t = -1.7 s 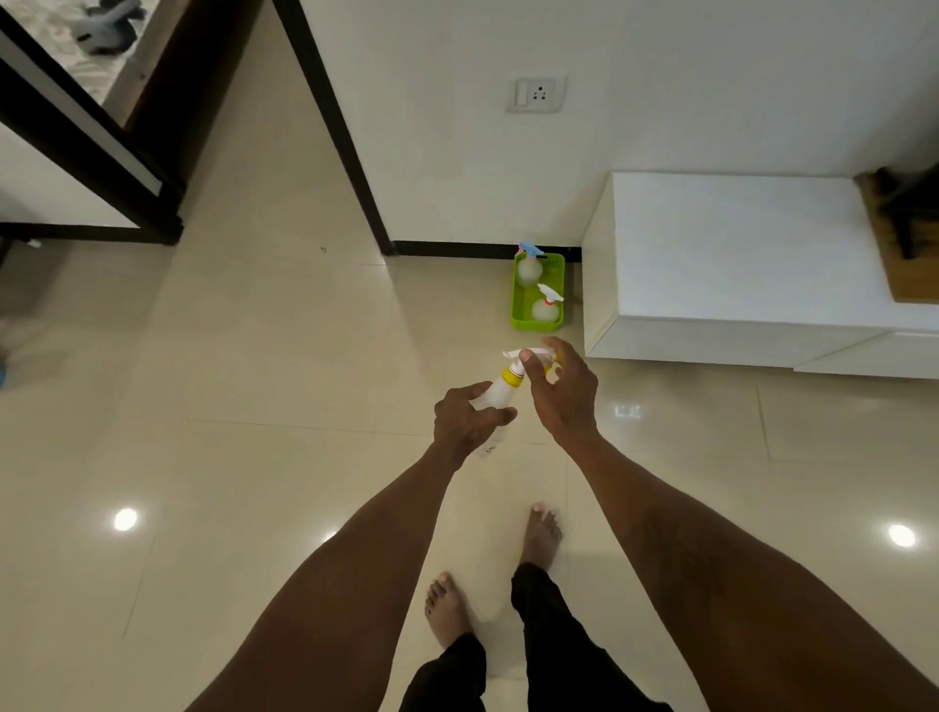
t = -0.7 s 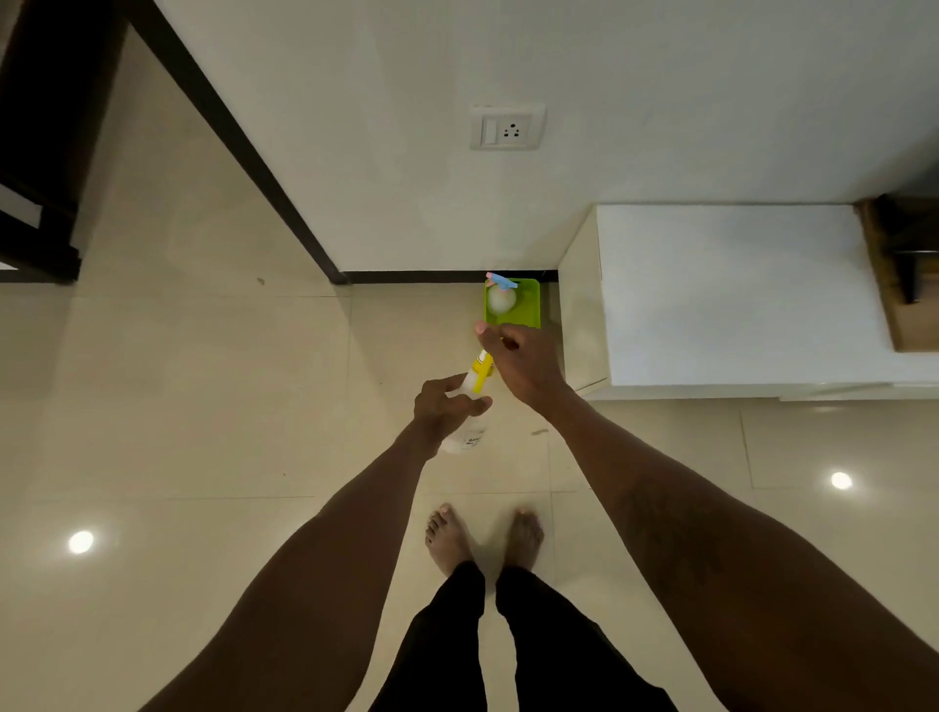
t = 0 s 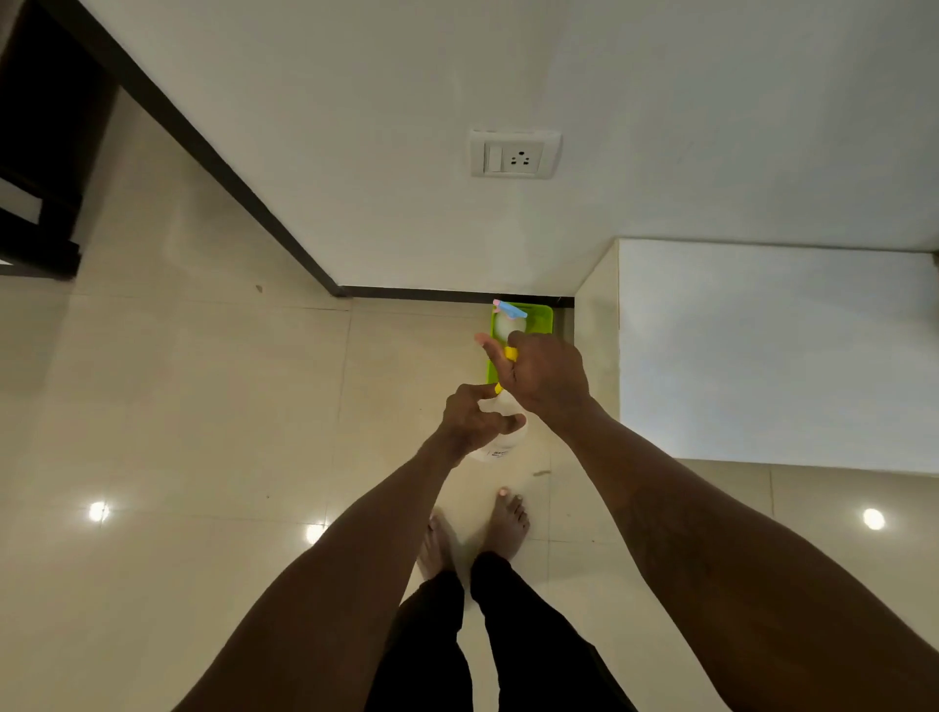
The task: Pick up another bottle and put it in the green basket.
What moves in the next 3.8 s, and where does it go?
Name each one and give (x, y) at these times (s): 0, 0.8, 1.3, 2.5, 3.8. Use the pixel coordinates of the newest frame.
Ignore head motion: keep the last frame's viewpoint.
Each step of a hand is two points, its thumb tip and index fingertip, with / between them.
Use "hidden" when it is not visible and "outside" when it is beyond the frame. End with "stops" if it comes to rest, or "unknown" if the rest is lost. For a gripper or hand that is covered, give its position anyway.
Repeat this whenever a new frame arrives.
spray bottle with yellow nozzle: (502, 411) (501, 329) (508, 328) (509, 349) (509, 352)
left hand: (522, 416)/(502, 396) (514, 343)/(502, 326) (504, 341)/(496, 324) (508, 355)/(501, 342) (501, 349)/(510, 347)
right hand: (482, 340)/(518, 366) (509, 323)/(513, 310) (510, 326)/(513, 315) (515, 353)/(522, 342) (523, 378)/(518, 368)

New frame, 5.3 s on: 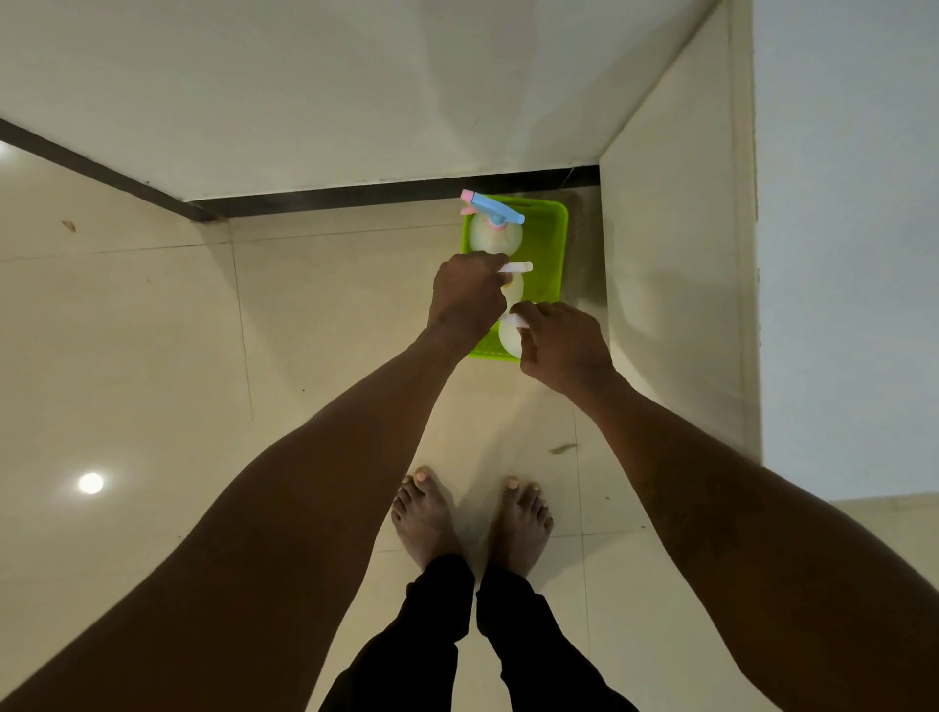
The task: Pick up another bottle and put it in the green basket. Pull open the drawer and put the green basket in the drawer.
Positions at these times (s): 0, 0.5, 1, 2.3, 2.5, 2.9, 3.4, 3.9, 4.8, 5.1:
spray bottle with yellow nozzle: (511, 283) (527, 280) (542, 289) (526, 281) stops
spray bottle with red collar: (514, 332) (517, 336) (489, 338) (493, 324) stops
left hand: (494, 282)/(504, 277) (518, 276)/(523, 265) (540, 290)/(544, 274) (470, 290)/(471, 267) (483, 311)/(479, 282) (532, 339)/(515, 295) (750, 378)/(710, 310) outside/(891, 411) outside (871, 514)/(784, 512)
right hand: (530, 336)/(516, 317) (528, 349)/(512, 330) (496, 342)/(493, 324) (520, 349)/(533, 311) (535, 361)/(548, 322) (585, 372)/(607, 321) (834, 396)/(840, 330) outside outside outside

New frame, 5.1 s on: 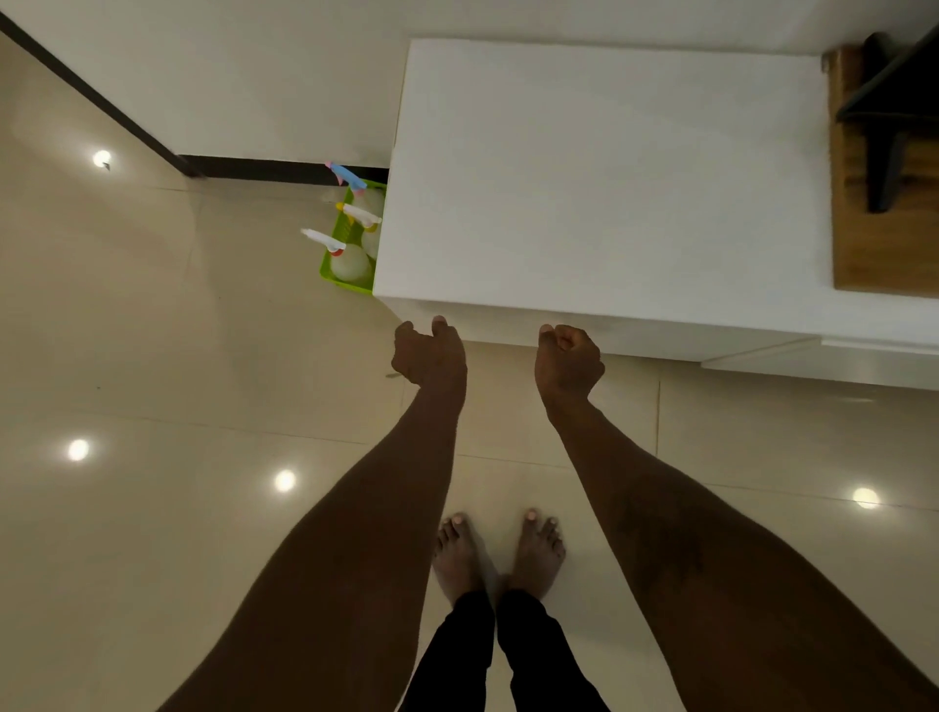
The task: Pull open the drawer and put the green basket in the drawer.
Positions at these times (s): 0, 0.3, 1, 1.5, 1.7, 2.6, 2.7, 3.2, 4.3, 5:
white cabinet drawer: (580, 332) (572, 333) (574, 335) (582, 351) (582, 357) (589, 397) (589, 406) (587, 421) (561, 424) (561, 424)
left hand: (440, 317)/(409, 324) (441, 307)/(385, 297) (436, 309)/(382, 291) (416, 328)/(381, 335) (417, 345)/(377, 347) (406, 444)/(406, 452) (404, 458)/(405, 464) (402, 490)/(400, 499) (302, 383)/(302, 383) (223, 292)/(247, 314)
right hand: (547, 325)/(551, 328) (543, 315)/(541, 322) (518, 311)/(518, 322) (502, 345)/(504, 363) (497, 362)/(496, 357) (474, 459)/(483, 487) (473, 474)/(483, 504) (468, 506)/(477, 528) (333, 390)/(341, 381) (291, 278)/(291, 278)

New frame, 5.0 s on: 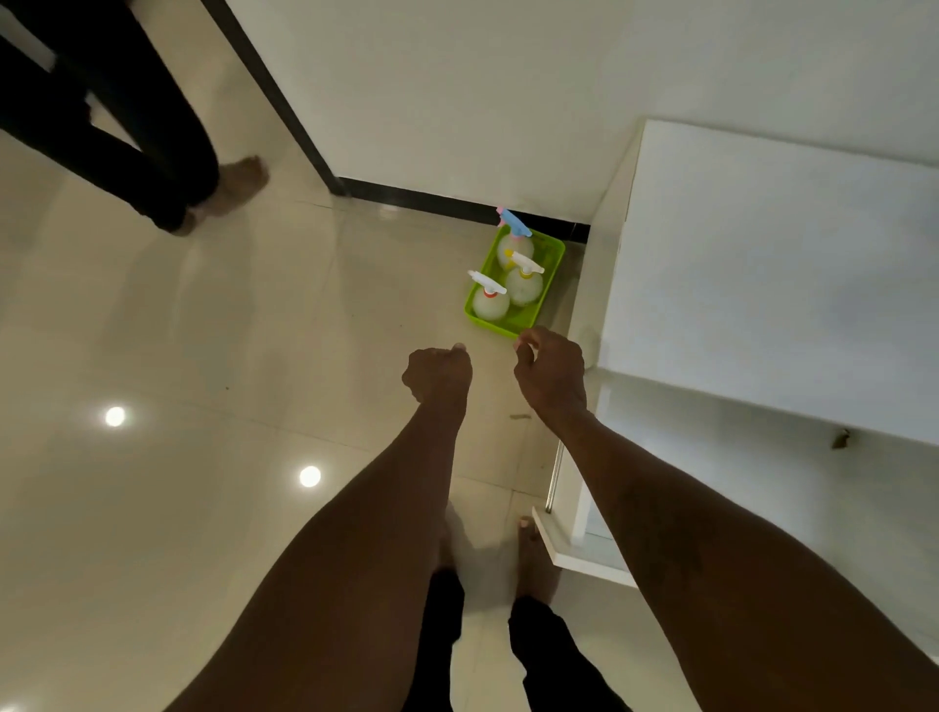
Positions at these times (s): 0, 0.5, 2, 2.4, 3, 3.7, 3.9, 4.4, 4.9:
spray bottle with yellow nozzle: (524, 280) (524, 280) (469, 324) (446, 334) (466, 387) (545, 469) (598, 489) (711, 526) (713, 525)
spray bottle with red collar: (490, 299) (490, 299) (416, 317) (392, 314) (402, 355) (484, 419) (535, 432) (651, 463) (663, 472)
green plastic basket: (515, 282) (515, 282) (458, 312) (439, 319) (458, 369) (543, 447) (596, 464) (701, 496) (704, 499)
left hand: (445, 342)/(454, 362) (469, 312)/(470, 331) (409, 344)/(402, 332) (379, 335)/(370, 337) (386, 380)/(380, 386) (458, 443)/(447, 444) (499, 458)/(488, 454) (624, 496)/(602, 486) (636, 489)/(617, 465)
right hand: (524, 342)/(519, 340) (526, 290)/(524, 277) (522, 292)/(521, 293) (515, 320)/(511, 318) (553, 378)/(550, 378) (659, 484)/(664, 496) (712, 507)/(721, 521) (808, 538)/(814, 551) (790, 542)/(802, 552)

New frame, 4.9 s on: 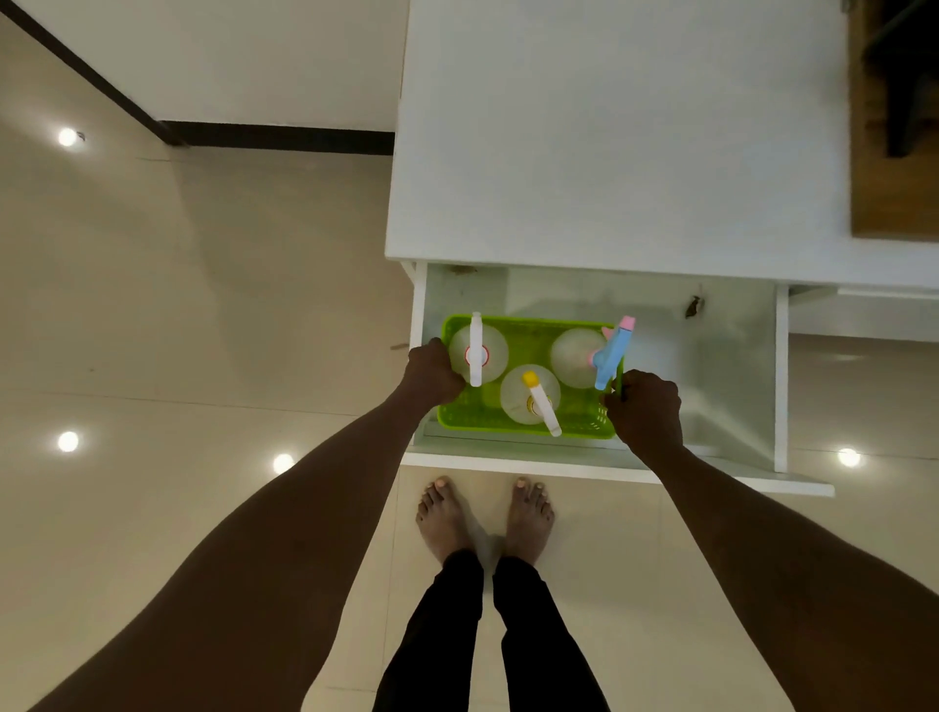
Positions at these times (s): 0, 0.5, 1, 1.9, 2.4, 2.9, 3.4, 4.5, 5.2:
spray bottle with yellow nozzle: (531, 396) (524, 387) (513, 395) (510, 399) (510, 399) (510, 399) (510, 399) (510, 399) hidden
green plastic basket: (528, 376) (522, 372) (513, 381) (511, 386) (510, 393) (510, 393) (510, 393) (510, 393) hidden
white cabinet drawer: (602, 374) (602, 374) (602, 374) (602, 374) (602, 374) (599, 369) (600, 361) (604, 307) (604, 292)
left hand: (459, 377)/(445, 360) (465, 373)/(441, 353) (461, 386)/(445, 367) (473, 405)/(461, 403) (502, 437)/(491, 447) (457, 498)/(476, 486) (454, 491)/(472, 484) (480, 299)/(491, 242) (483, 264)/(498, 247)
right hand: (610, 400)/(618, 406) (588, 397)/(598, 398) (581, 408)/(585, 410) (575, 415)/(581, 414) (552, 443)/(561, 444) (568, 486)/(554, 469) (587, 475)/(564, 457) (573, 318)/(597, 247) (577, 268)/(590, 251)

